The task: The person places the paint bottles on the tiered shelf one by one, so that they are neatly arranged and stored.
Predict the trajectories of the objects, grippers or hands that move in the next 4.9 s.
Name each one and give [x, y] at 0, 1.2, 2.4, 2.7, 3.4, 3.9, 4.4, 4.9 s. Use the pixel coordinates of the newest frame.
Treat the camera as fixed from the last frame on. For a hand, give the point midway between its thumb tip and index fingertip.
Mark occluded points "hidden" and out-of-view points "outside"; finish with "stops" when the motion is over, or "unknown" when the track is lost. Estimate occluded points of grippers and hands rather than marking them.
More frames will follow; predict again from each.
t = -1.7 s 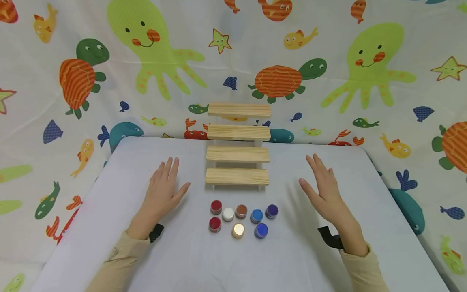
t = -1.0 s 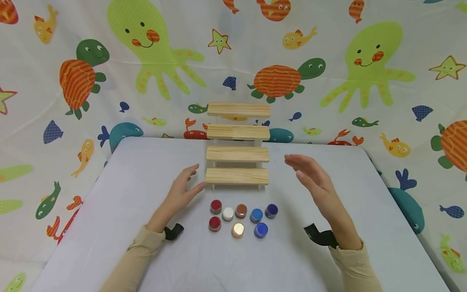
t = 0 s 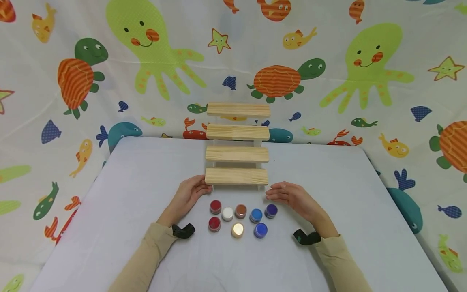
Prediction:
purple paint bottle: [271, 211] [271, 211] [269, 204] [269, 198] [271, 177] [264, 149] [248, 116] [233, 97]
right hand: [272, 188] [266, 213] [263, 206] [264, 199] [265, 178] [258, 148] [242, 114] [227, 95]

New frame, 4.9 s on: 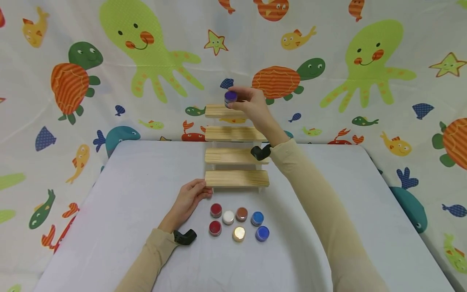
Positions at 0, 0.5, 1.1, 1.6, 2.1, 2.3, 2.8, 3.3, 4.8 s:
purple paint bottle: [231, 99] [221, 103] stops
right hand: [224, 96] [215, 100] [213, 101] [214, 101] [215, 101] [215, 101] [221, 97] [234, 100] [260, 213]

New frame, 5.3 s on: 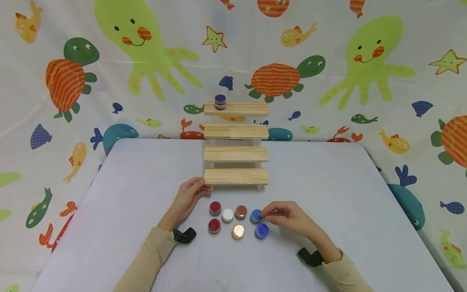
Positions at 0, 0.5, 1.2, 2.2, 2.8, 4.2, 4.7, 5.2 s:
dark blue paint bottle: [261, 231] [261, 232] [262, 234] [262, 235] [263, 231] [261, 176] [256, 146] [253, 119]
right hand: [261, 218] [258, 232] [256, 237] [257, 237] [257, 230] [257, 176] [251, 144] [249, 116]

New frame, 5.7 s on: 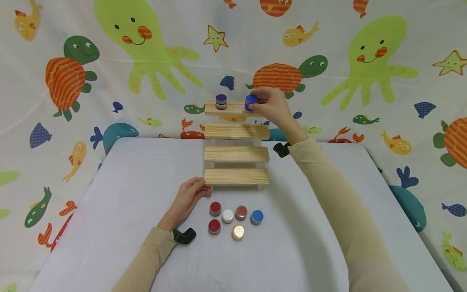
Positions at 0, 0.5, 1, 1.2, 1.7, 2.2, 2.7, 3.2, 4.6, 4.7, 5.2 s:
right hand: [246, 99] [246, 101] [247, 100] [247, 101] [247, 102] [255, 100] [258, 108] [260, 120] [260, 186] [259, 190] [258, 200]

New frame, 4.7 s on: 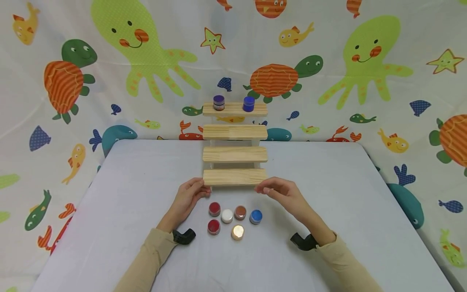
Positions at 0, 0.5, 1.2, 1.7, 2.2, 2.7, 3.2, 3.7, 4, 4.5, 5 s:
light blue paint bottle: [255, 217] [255, 217] [255, 217] [255, 217] [256, 217] [256, 218] [256, 218] [256, 215] [255, 211] [255, 197] [248, 178]
right hand: [257, 189] [256, 199] [255, 211] [254, 218] [252, 219] [250, 220] [250, 220] [250, 217] [250, 213] [249, 198] [242, 177]

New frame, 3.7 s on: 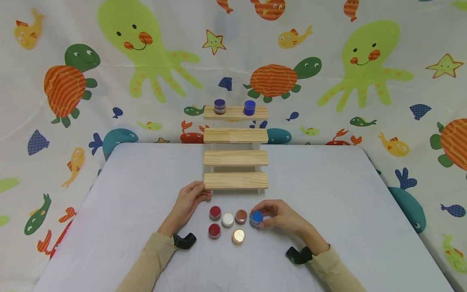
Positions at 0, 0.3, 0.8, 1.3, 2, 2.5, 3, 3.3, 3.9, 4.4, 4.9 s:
light blue paint bottle: [257, 218] [256, 214] [256, 201] [249, 181] [234, 155] [232, 133] [227, 126] [222, 125] stops
right hand: [251, 220] [251, 216] [250, 201] [243, 180] [229, 154] [227, 132] [221, 123] [217, 123] stops

